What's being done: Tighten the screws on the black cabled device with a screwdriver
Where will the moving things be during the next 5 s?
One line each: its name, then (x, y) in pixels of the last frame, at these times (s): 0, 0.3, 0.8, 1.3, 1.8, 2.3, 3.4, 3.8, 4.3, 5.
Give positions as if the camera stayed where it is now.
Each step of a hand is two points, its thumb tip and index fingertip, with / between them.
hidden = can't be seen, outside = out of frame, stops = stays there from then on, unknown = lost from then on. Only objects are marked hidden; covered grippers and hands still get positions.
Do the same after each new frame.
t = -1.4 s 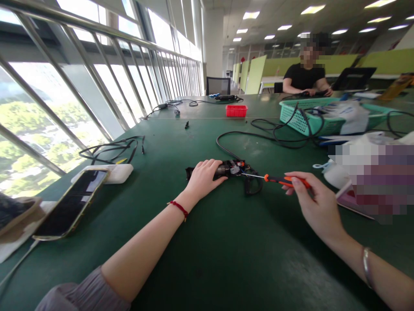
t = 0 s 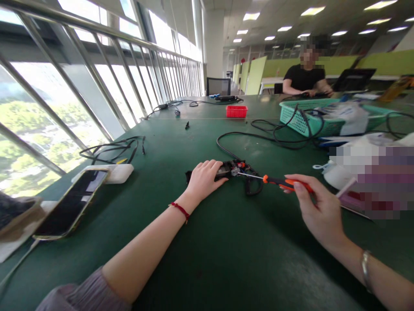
orange and black screwdriver: (276, 181) (276, 181) (275, 181) (274, 184) (274, 183) (277, 184) (275, 187) stops
right hand: (294, 185)/(285, 180) (294, 185)/(286, 179) (293, 185)/(284, 179) (289, 196)/(292, 179) (290, 195)/(295, 178) (296, 193)/(295, 180) (290, 200)/(295, 186) (288, 200)/(292, 185) (286, 199)/(292, 182) (286, 201)/(289, 187)

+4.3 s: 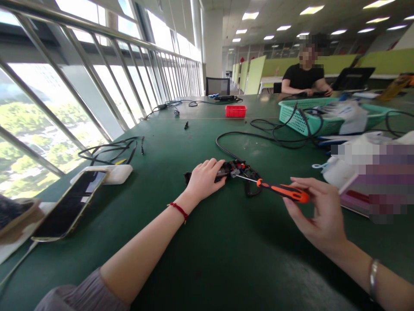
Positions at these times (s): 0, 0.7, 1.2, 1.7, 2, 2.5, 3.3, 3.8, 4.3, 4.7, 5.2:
orange and black screwdriver: (274, 187) (272, 189) (273, 188) (272, 186) (271, 189) (270, 187) (261, 172) (260, 172) (262, 174) (259, 177) (261, 173)
left hand: (223, 176)/(224, 162) (223, 177)/(224, 163) (223, 176)/(224, 162) (223, 176)/(223, 159) (222, 176)/(222, 159) (222, 174)/(221, 162) (218, 171)/(218, 161) (215, 172)/(218, 161) (217, 171)/(220, 161) stops
right hand: (285, 198)/(290, 182) (284, 201)/(287, 186) (286, 199)/(293, 181) (286, 198)/(292, 181) (286, 195)/(280, 189) (286, 189)/(278, 187) (273, 180)/(268, 168) (275, 178)/(269, 167) (274, 184)/(276, 169) (270, 187)/(272, 174) (274, 180)/(277, 166)

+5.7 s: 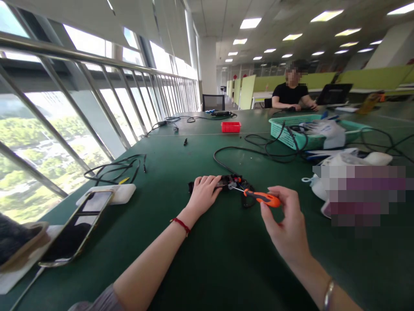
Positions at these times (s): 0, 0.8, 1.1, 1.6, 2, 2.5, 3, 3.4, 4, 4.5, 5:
orange and black screwdriver: (256, 195) (255, 199) (257, 200) (255, 200) (255, 200) (259, 198) (258, 196) (256, 199) (256, 198) (254, 198) (244, 205)
black cabled device: (224, 182) (226, 185) (227, 184) (226, 184) (226, 184) (226, 184) (226, 183) (226, 184) (225, 184) (225, 184) (219, 191)
left hand: (220, 187)/(222, 178) (221, 188)/(221, 178) (220, 187)/(221, 178) (221, 187)/(221, 177) (221, 187)/(221, 178) (221, 187)/(221, 177) (221, 187)/(221, 177) (221, 187)/(221, 177) (220, 186)/(220, 177) (220, 182)/(222, 178) (202, 162)/(209, 159)
right hand: (263, 202)/(268, 191) (260, 204)/(263, 194) (262, 200)/(262, 196) (260, 201)/(262, 195) (257, 202)/(260, 198) (263, 198)/(270, 192) (262, 200)/(269, 190) (260, 201)/(261, 198) (259, 202)/(259, 198) (255, 203)/(257, 196) (237, 212)/(239, 208)

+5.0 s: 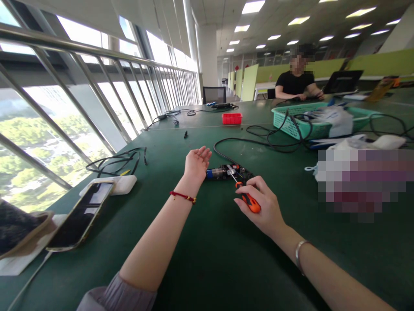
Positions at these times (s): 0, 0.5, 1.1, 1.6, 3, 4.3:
orange and black screwdriver: (243, 192) (238, 202) (240, 201) (234, 208) (252, 188) (263, 186)
left hand: (201, 151)/(208, 148) (216, 152)/(221, 149) (242, 159)/(247, 160) (235, 161)/(243, 156) (207, 167)/(211, 165) (218, 179)/(215, 172)
right hand: (236, 199)/(238, 196) (230, 200)/(229, 198) (235, 195)/(234, 198) (226, 204)/(225, 203) (253, 192)/(251, 194) (269, 185)/(266, 187)

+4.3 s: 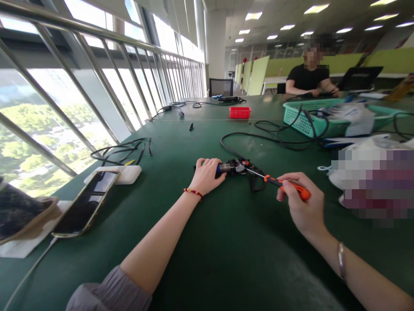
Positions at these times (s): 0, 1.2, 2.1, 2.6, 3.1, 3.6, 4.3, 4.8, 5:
left hand: (225, 173)/(222, 166) (225, 173)/(224, 167) (224, 171)/(225, 159) (224, 170)/(224, 155) (225, 171)/(224, 161) stops
right hand: (283, 182)/(280, 183) (300, 175)/(291, 177) (287, 182)/(286, 178) (294, 177)/(281, 180) (280, 183)/(289, 173) (282, 183)/(288, 173) (280, 182)/(287, 174) (279, 183)/(285, 176) (280, 182)/(279, 180)

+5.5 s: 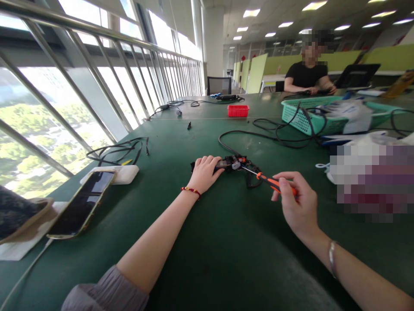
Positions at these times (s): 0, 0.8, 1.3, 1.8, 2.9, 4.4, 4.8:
right hand: (279, 180)/(274, 181) (279, 182)/(290, 169) (278, 181)/(293, 168) (276, 181)/(290, 168) (270, 184)/(274, 176) (287, 176)/(280, 174) (278, 179)/(281, 174)

